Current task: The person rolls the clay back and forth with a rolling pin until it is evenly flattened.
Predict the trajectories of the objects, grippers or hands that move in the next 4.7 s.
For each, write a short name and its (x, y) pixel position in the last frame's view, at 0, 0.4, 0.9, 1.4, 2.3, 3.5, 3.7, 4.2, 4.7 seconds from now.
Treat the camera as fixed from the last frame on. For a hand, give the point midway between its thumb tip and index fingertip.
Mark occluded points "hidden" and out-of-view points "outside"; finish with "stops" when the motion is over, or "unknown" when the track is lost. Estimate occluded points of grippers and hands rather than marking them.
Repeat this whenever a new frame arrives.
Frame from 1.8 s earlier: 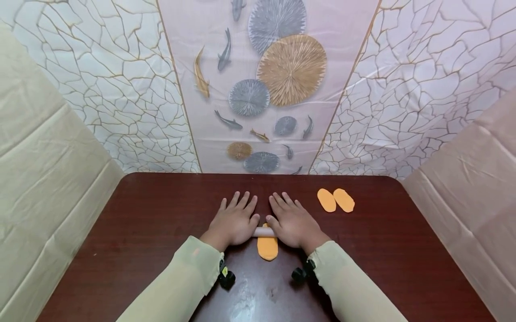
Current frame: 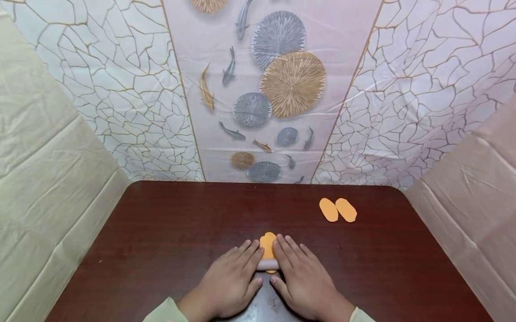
pale pink rolling pin: (268, 265) (269, 268) (268, 272) (268, 274) (267, 266) (266, 257) (266, 254) (267, 250) (265, 244)
left hand: (268, 261) (268, 268) (268, 276) (267, 280) (269, 260) (267, 237) (266, 232) (265, 223) (263, 214)
right hand: (277, 258) (277, 264) (278, 274) (278, 276) (276, 262) (275, 239) (274, 234) (274, 225) (272, 217)

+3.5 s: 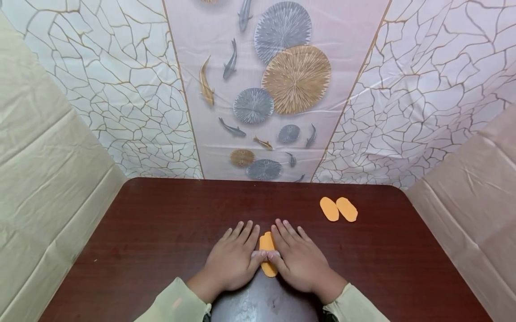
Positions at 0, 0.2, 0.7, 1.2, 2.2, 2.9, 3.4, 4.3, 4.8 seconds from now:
pale pink rolling pin: (266, 257) (266, 254) (266, 250) (265, 244) (265, 236) (266, 235) (269, 232) (273, 226) (273, 227)
left hand: (267, 236) (266, 232) (265, 223) (263, 212) (269, 208) (273, 236) (274, 232) (270, 224) (271, 226)
right hand: (275, 238) (275, 234) (274, 224) (273, 216) (274, 203) (275, 204) (280, 219) (280, 282) (280, 274)

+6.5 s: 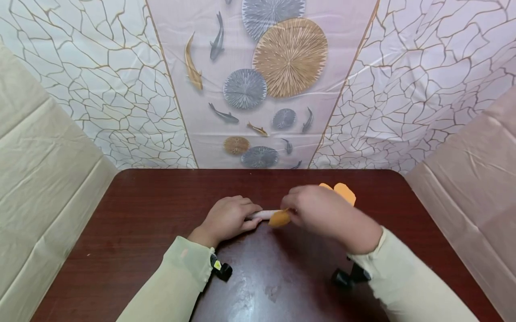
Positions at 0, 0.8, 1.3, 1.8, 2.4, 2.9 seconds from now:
flat orange clay oval: (280, 218) (305, 188) (305, 197) stops
right hand: (293, 212) (320, 191) (319, 213) (317, 213) stops

